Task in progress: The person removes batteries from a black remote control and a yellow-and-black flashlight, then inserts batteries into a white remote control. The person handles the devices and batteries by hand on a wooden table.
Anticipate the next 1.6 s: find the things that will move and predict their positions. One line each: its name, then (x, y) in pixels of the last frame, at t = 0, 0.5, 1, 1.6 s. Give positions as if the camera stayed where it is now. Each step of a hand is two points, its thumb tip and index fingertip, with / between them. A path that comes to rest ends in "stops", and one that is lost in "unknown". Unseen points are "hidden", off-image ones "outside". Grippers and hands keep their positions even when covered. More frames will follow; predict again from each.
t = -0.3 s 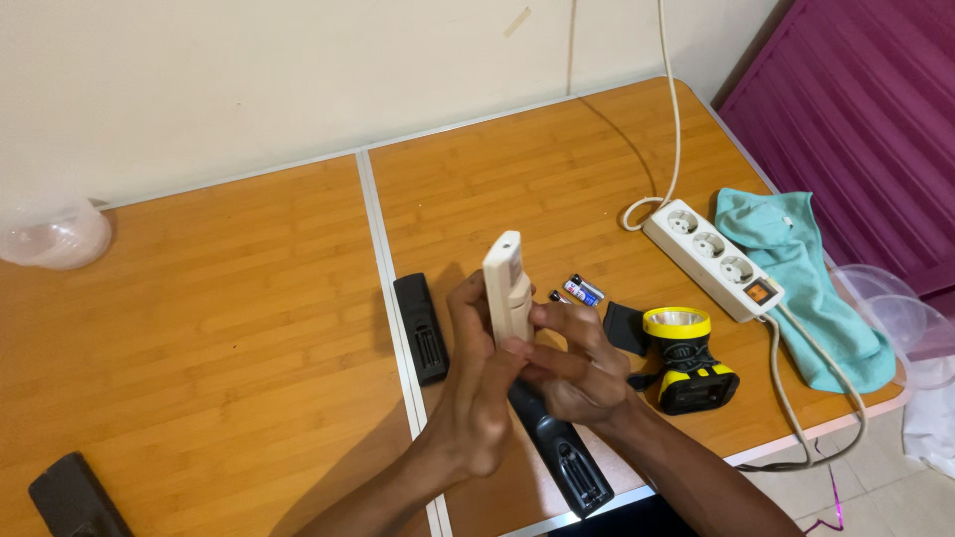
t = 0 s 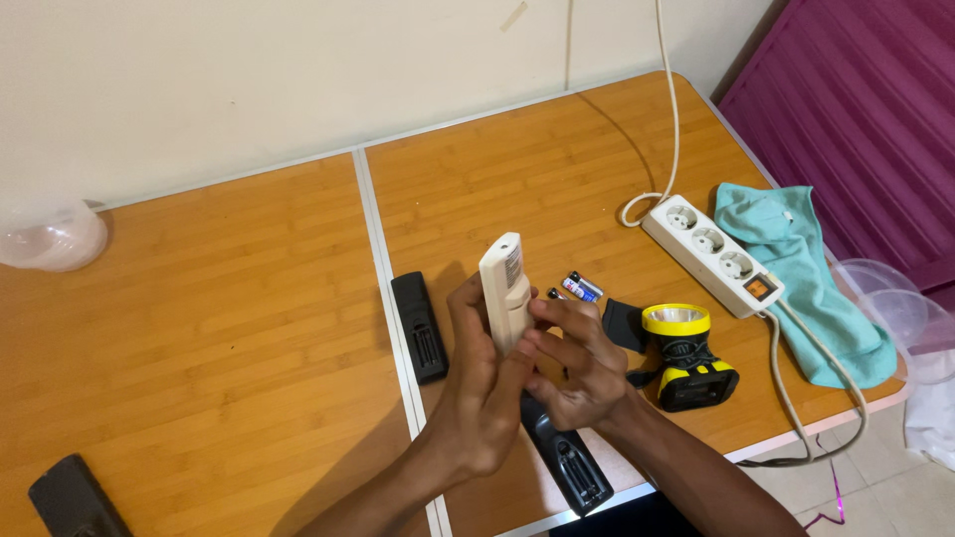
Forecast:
white remote control: (507, 297) (517, 301) (511, 301) (452, 327)
left hand: (517, 339)/(507, 288) (536, 335)/(519, 290) (518, 313)/(521, 289) (467, 325)/(460, 275)
right hand: (514, 369)/(531, 332) (526, 368)/(552, 327) (548, 358)/(566, 300) (494, 338)/(489, 313)

